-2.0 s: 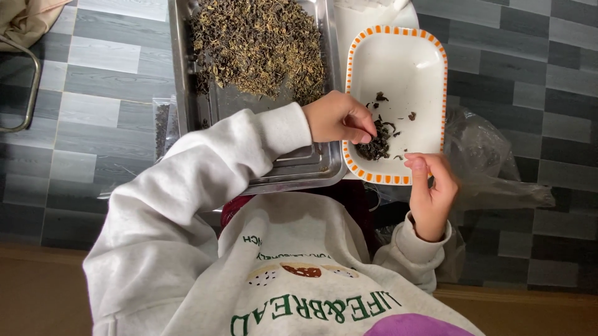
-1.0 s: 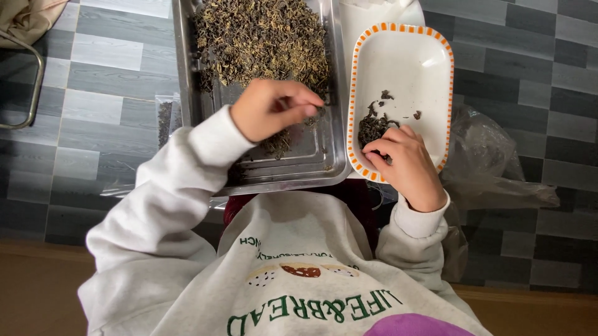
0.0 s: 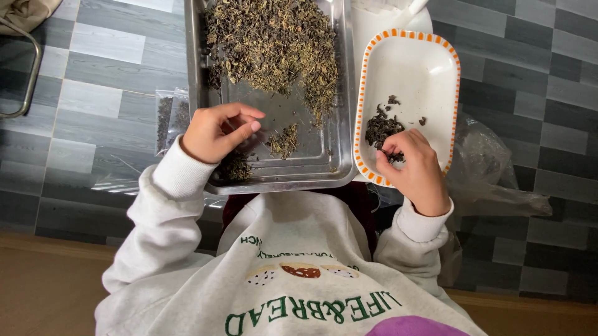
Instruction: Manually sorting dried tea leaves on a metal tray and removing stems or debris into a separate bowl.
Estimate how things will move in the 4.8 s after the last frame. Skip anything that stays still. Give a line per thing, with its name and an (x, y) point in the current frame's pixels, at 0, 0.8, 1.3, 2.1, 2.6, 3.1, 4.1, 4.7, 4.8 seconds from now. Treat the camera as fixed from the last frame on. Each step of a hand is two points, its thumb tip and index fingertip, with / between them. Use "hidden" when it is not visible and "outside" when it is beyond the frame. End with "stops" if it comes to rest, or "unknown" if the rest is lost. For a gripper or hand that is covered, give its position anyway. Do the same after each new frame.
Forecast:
left hand: (259, 124)/(261, 116) (320, 196)/(321, 188) (253, 153)/(247, 141) (280, 132)/(276, 127) (298, 203)/(300, 199) (260, 150)/(256, 141) (266, 145)/(262, 140) (309, 216)/(301, 202) (310, 219)/(302, 204)
right hand: (380, 152)/(386, 152) (317, 186)/(316, 192) (323, 197)/(322, 192) (323, 192)/(322, 188) (301, 199)/(299, 196) (397, 152)/(395, 148) (388, 149)/(387, 144) (303, 208)/(304, 210) (308, 208)/(308, 208)

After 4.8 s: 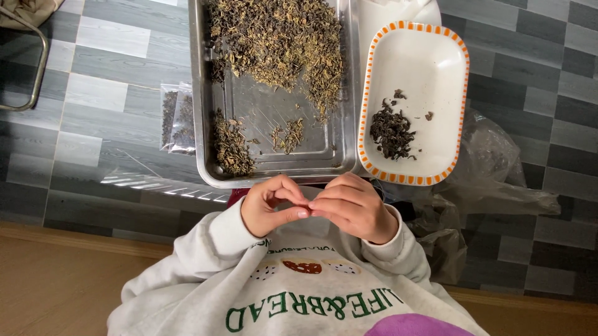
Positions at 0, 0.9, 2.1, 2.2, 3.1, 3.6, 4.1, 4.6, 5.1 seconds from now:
left hand: (312, 216)/(305, 201) (283, 138)/(281, 134) (322, 204)/(320, 201) (328, 202)/(331, 198) (311, 153)/(310, 141) (284, 112)/(293, 106) (269, 102)/(272, 89) (280, 130)/(281, 119) (291, 127)/(290, 118)
right hand: (310, 205)/(311, 205) (398, 147)/(404, 140) (330, 202)/(330, 202) (346, 201)/(344, 204) (416, 144)/(417, 145) (417, 150)/(420, 143) (415, 152)/(417, 146) (410, 153)/(411, 149) (408, 155)/(408, 150)

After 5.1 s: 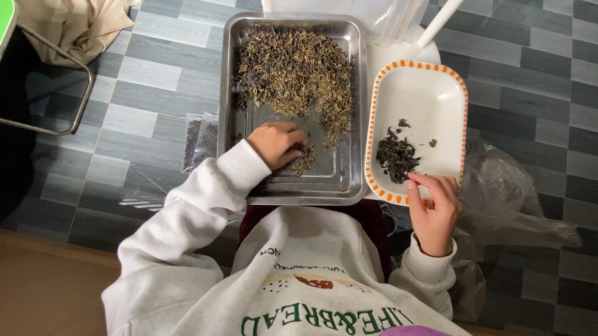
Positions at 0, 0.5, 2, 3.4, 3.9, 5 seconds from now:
left hand: (302, 154)/(301, 146) (308, 144)/(307, 139) (305, 152)/(308, 152) (266, 152)/(265, 150) (247, 161)/(244, 160) outside
right hand: (410, 181)/(409, 176) (411, 182)/(410, 178) (401, 165)/(406, 168) (405, 241)/(388, 191) (315, 173)/(318, 169) (306, 161)/(298, 146)

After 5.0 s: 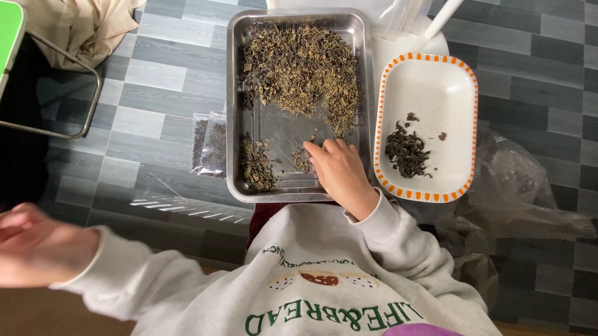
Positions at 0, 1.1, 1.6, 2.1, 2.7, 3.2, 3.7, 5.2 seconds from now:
left hand: outside/(7, 217) (55, 261)/outside (4, 266)/(28, 265) (289, 161)/(298, 142) (291, 162)/(294, 136) (101, 206)/(32, 243) (223, 171)/(208, 158) (238, 155)/(221, 137)
right hand: (315, 159)/(307, 144) (307, 159)/(309, 162) (391, 187)/(396, 191) (429, 188)/(435, 178) (335, 164)/(335, 163) (327, 157)/(331, 161) (324, 161)/(327, 156) (272, 186)/(292, 142)

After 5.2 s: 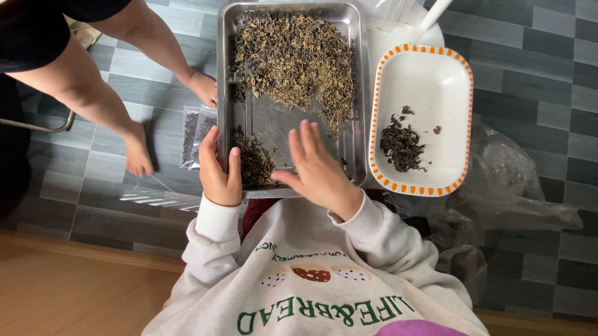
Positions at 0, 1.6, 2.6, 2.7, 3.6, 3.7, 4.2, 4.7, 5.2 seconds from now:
pinch of dark tea leaves: hidden hidden hidden hidden hidden hidden (275, 106) (287, 117) (287, 117)
left hand: (233, 149)/(215, 129) (217, 205)/(214, 203) (213, 201)/(211, 201) (215, 201)/(213, 201) (244, 103)/(241, 85) (246, 97)/(243, 88) (267, 113)/(266, 108) (234, 107)/(236, 93) (248, 106)/(249, 107)
right hand: (268, 181)/(289, 135) (386, 181)/(383, 186) (367, 190)/(369, 190) (369, 190)/(371, 190) (360, 201)/(360, 203) (360, 201)/(359, 203) (356, 200)/(355, 201) (354, 200)/(351, 201) (352, 200)/(349, 201)

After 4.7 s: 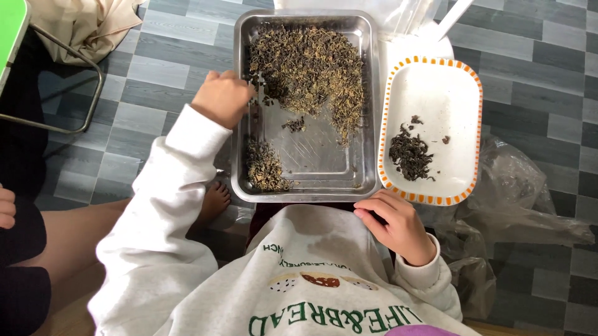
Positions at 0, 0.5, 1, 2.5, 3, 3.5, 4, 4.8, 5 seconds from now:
pinch of dark tea leaves: (294, 124) (294, 124) (293, 126) (306, 139) (306, 143) (307, 153) (338, 154) (398, 156) (415, 157)
left hand: (244, 114)/(246, 101) (257, 114)/(258, 114) (289, 139)/(295, 124) (296, 138)/(306, 134) (300, 138)/(306, 136) (309, 145)/(306, 141) (318, 135)/(316, 131) (301, 129)/(298, 124) (289, 119)/(289, 115)
right hand: (358, 208)/(355, 209) (357, 207)/(354, 209) (353, 209)/(351, 210) (312, 162)/(316, 135) (308, 167)/(313, 140) (312, 166)/(315, 153) (306, 163)/(307, 145) (348, 161)/(344, 155) (411, 160)/(412, 151)

